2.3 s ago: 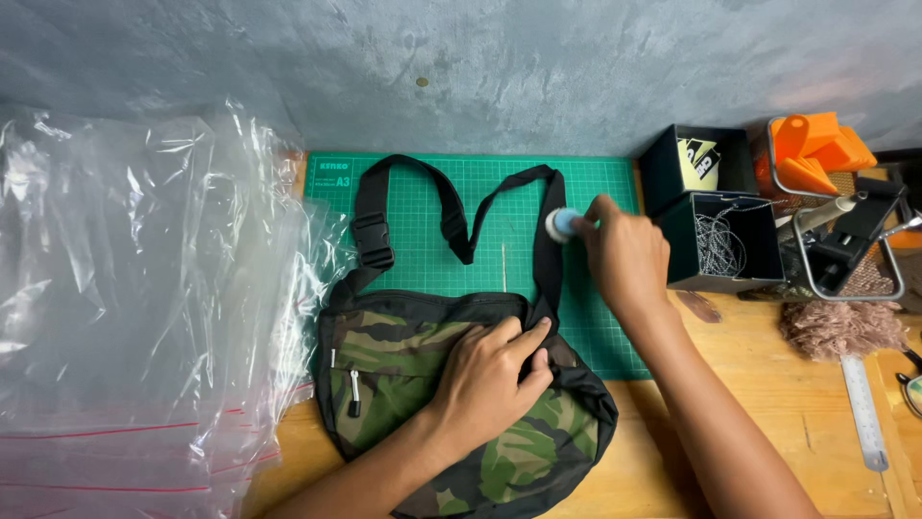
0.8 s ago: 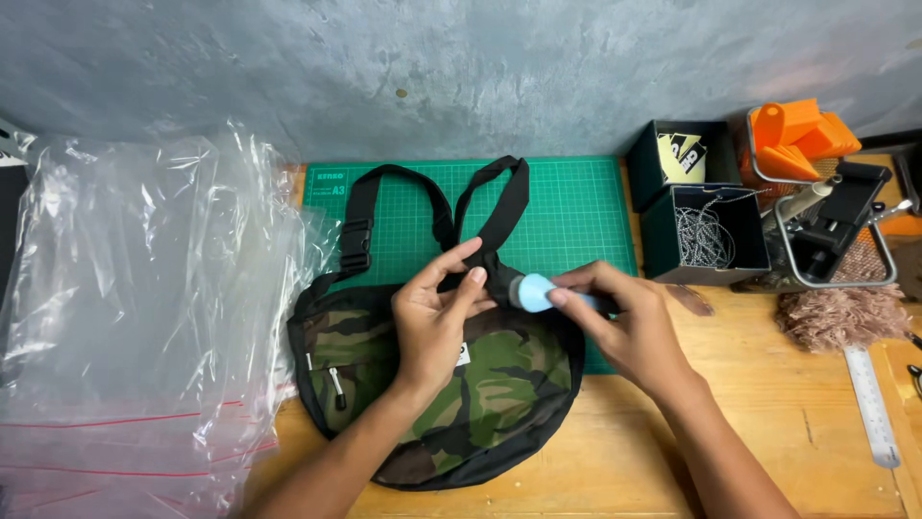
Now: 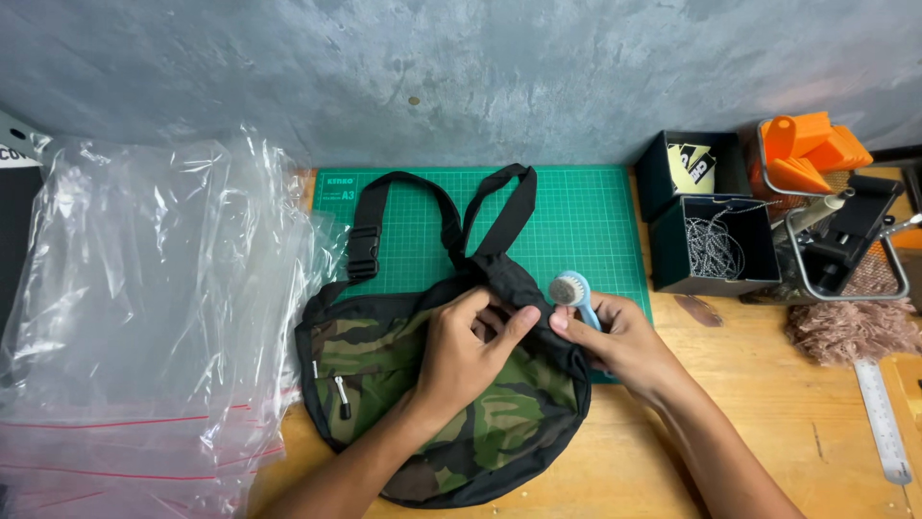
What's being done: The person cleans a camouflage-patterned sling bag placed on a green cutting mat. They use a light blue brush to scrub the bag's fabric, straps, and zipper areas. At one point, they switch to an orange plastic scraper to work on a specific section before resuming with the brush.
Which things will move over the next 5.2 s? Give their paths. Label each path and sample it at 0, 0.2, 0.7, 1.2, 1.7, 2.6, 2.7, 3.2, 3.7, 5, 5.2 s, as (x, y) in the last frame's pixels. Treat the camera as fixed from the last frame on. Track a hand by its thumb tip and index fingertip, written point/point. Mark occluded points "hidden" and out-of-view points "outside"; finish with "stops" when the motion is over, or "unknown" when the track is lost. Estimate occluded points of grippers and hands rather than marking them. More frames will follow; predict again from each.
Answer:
light blue brush: (579, 300) (572, 302) (571, 336) (588, 276) (585, 292) (571, 374) (599, 378) (569, 361) (553, 316) (574, 278) (563, 302)
left hand: (534, 312)/(515, 319) (526, 308)/(515, 329) (520, 310)/(513, 341) (527, 327)/(511, 353) (528, 328)/(509, 301) (514, 316)/(470, 347) (517, 312)/(476, 344) (518, 306)/(480, 340) (508, 306)/(479, 347) (521, 350)/(517, 346) (521, 349)/(504, 347)
right hand: (550, 317)/(566, 332) (549, 316)/(562, 330) (555, 348)/(538, 318) (575, 281)/(599, 273) (576, 291)/(589, 279) (558, 375)/(579, 381) (586, 380)/(601, 383) (568, 372)/(564, 361) (557, 334)/(562, 320) (573, 290)/(576, 270) (565, 315)/(567, 290)

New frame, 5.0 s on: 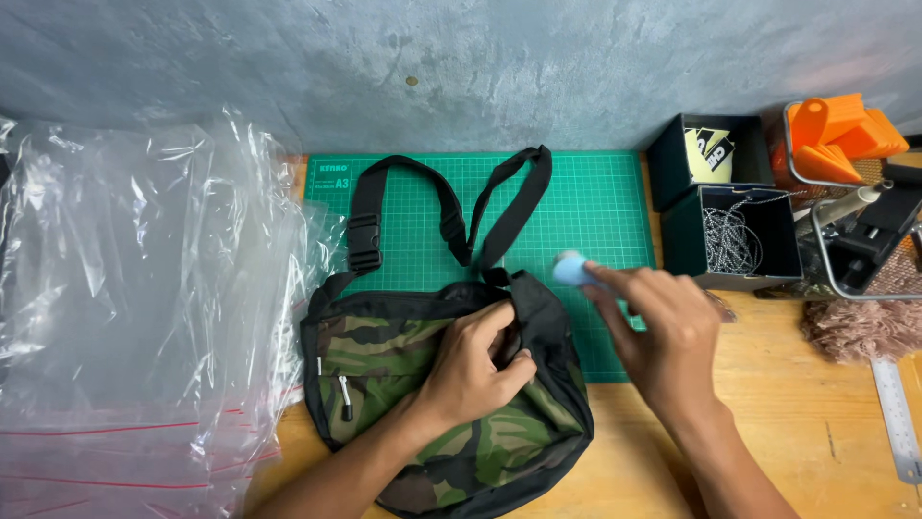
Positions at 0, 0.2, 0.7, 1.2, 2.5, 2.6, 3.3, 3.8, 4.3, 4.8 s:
light blue brush: (585, 275) (574, 303) (603, 291) (585, 328) (579, 314) (576, 314) (569, 317) stops
left hand: (526, 350)/(523, 346) (527, 349)/(509, 348) (533, 334)/(505, 354) (535, 329)/(526, 331) (538, 333)/(535, 338) (537, 332)/(535, 339) (533, 332)/(525, 340) (529, 323)/(528, 339) stops
right hand: (583, 288)/(587, 268) (576, 317)/(577, 290) (579, 310)/(589, 275) (558, 334)/(551, 319) (553, 332)/(558, 341) (558, 336)/(555, 339) (554, 334)/(549, 338) (545, 330)/(543, 334) (540, 336)/(536, 326) (548, 336)/(537, 320)

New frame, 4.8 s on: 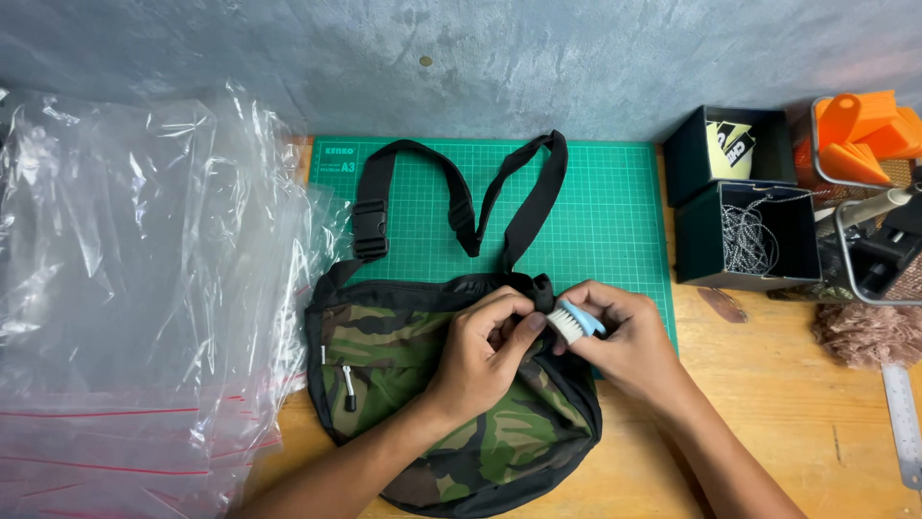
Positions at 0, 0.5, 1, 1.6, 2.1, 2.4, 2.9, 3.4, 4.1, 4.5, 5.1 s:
camouflage sling bag: (454, 389) (448, 383) (450, 387) (449, 380) (471, 371) (458, 378) (450, 373) stops
light blue brush: (579, 320) (568, 355) (598, 373) (599, 294) (635, 281) (629, 284) (581, 302) (574, 300) (585, 381) (609, 261) (610, 270)
left hand: (540, 312)/(541, 328) (515, 299)/(518, 316) (509, 290)/(501, 315) (593, 394)/(525, 377) (521, 322)/(492, 347) (522, 338)/(559, 306) (514, 336)/(545, 280) (511, 337)/(542, 286) (512, 339)/(545, 284) (513, 335)/(543, 275) (518, 340)/(549, 282)
right hand: (558, 331)/(548, 315) (568, 360)/(554, 346) (609, 388)/(587, 374) (558, 335)/(591, 332) (594, 298)/(606, 307) (605, 309)/(626, 251) (584, 308)/(571, 305) (587, 307)/(577, 308) (581, 370)/(588, 380) (607, 266)/(604, 255) (602, 270)/(602, 263)

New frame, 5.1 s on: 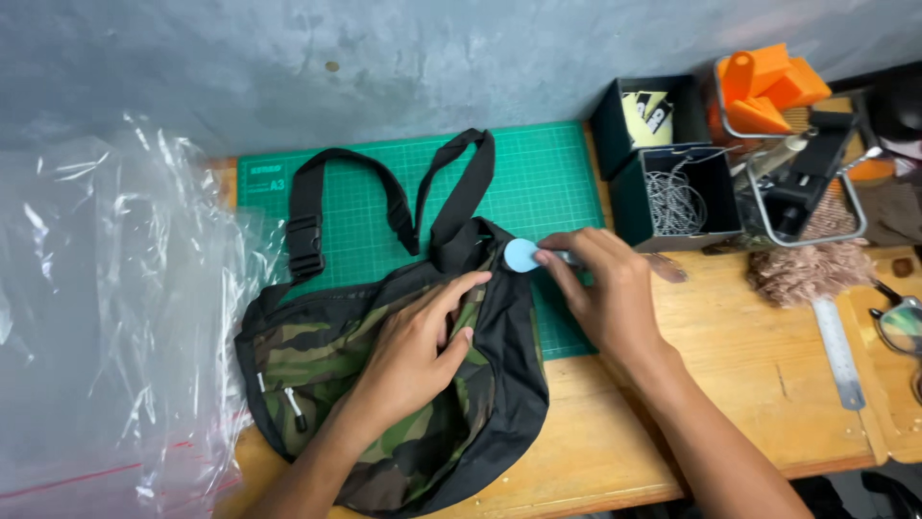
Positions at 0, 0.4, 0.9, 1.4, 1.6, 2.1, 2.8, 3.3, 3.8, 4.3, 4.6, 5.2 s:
camouflage sling bag: (401, 378) (402, 369) (411, 344) (395, 372) (398, 375) (402, 379) (401, 380) (400, 379) (400, 378) (400, 376) stops
light blue brush: (537, 257) (553, 256) (545, 231) stops
orange plastic scraper: (740, 84) (740, 84) (719, 67) (619, 225) (537, 289) (537, 270) (522, 258) (521, 263) (521, 263) (538, 259) (528, 300) (541, 284)
left hand: (466, 338)/(487, 276) (469, 336)/(490, 278) (465, 332)/(484, 276) (468, 328)/(486, 274) (468, 331)/(491, 269) (459, 340)/(500, 314) (459, 342)/(496, 319) (457, 343)/(497, 320) (456, 339)/(491, 327) (458, 330)/(481, 335) (461, 329)/(477, 331) (492, 358)/(476, 321)
right hand: (538, 256)/(536, 249) (565, 240)/(565, 226) (750, 85)/(733, 99) (647, 195)/(669, 181) (523, 298)/(529, 279) (530, 281)/(551, 298) (513, 286)/(543, 304) (513, 284)/(546, 308) (512, 286)/(546, 310) (512, 284)/(549, 311) (504, 334)/(527, 333) (509, 320)/(515, 311)

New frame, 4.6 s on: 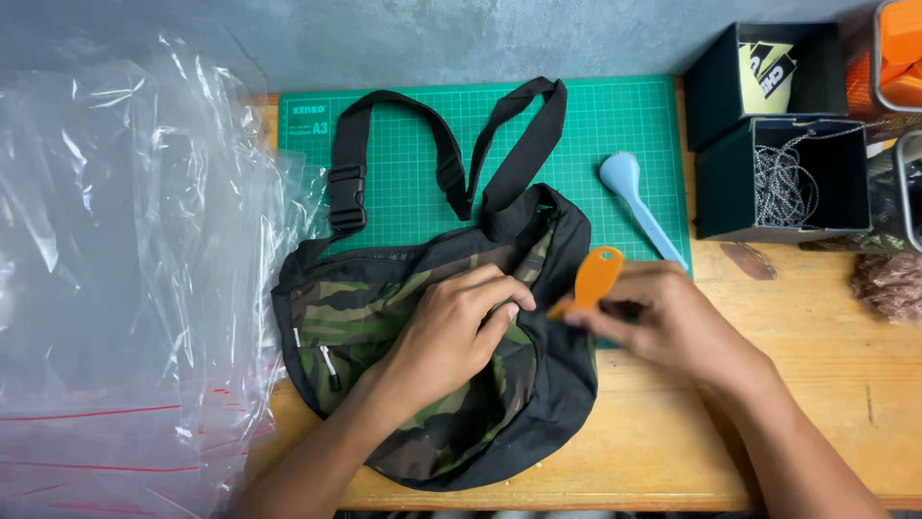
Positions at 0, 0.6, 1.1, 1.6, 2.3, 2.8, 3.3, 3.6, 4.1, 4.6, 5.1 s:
camouflage sling bag: (439, 347) (443, 343) (437, 340) (437, 339) (436, 335) (435, 295) (434, 290) (435, 284) stops
orange plastic scraper: (591, 283) (608, 264) (556, 287) (554, 309) (568, 311) (595, 269) (603, 279) (563, 290) (542, 336) (537, 328) (538, 349)
left hand: (512, 306)/(530, 311) (543, 342)/(529, 299) (508, 355)/(520, 290) (508, 357)/(527, 288) (498, 333)/(529, 279) (490, 283)/(516, 277) (522, 310)/(519, 285) (517, 305)/(524, 279) (505, 325)/(519, 278) stops
right hand: (561, 318)/(587, 321) (567, 302)/(573, 293) (535, 303)/(542, 303) (551, 326)/(558, 325) (557, 344)/(581, 350) (574, 279)/(573, 273) (564, 315)/(561, 303) (551, 305)/(561, 316) (535, 366)/(567, 376) (521, 355)/(545, 369) (529, 383)/(562, 394)

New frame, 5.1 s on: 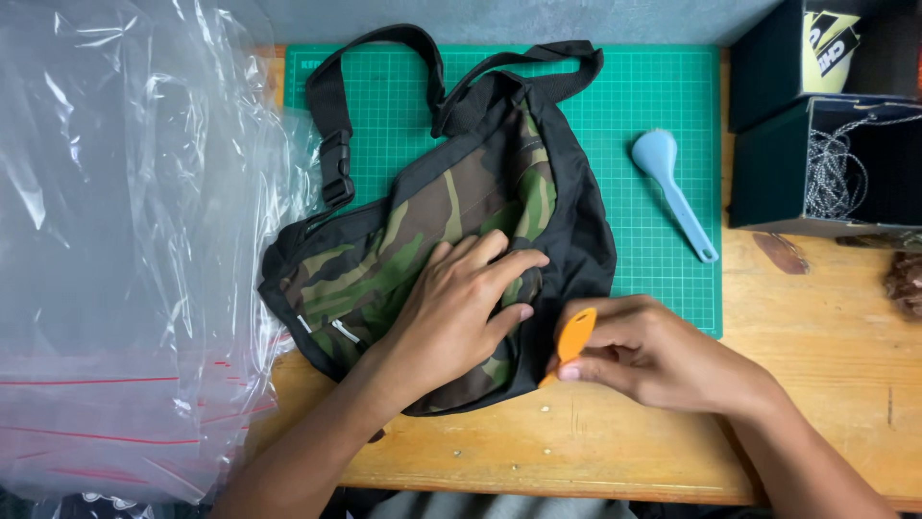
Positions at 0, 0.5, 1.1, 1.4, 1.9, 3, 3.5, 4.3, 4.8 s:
camouflage sling bag: (451, 261) (447, 275) (448, 281) (469, 321) (464, 297) (442, 299) (469, 321) (475, 325) (475, 326)
light blue brush: (670, 190) (696, 153) (711, 150) (687, 169) (582, 347) (618, 305) (681, 195) (644, 272) (733, 221)
orange plastic scraper: (572, 340) (663, 186) stops
left hand: (524, 311)/(545, 260) (526, 299)/(543, 284) (546, 276)/(522, 262) (509, 286)/(486, 304) (522, 259)/(507, 284) (485, 253)/(468, 265) (486, 310)/(453, 292) (495, 301)/(464, 300) (491, 298)/(463, 298)
right hand: (549, 372)/(583, 385) (705, 190)/(709, 153) (690, 202)/(718, 151) (708, 206)/(715, 165) (613, 349)/(612, 361) (655, 295)/(632, 296) (719, 213)/(706, 199) (621, 288)/(622, 264) (716, 234)/(695, 229)

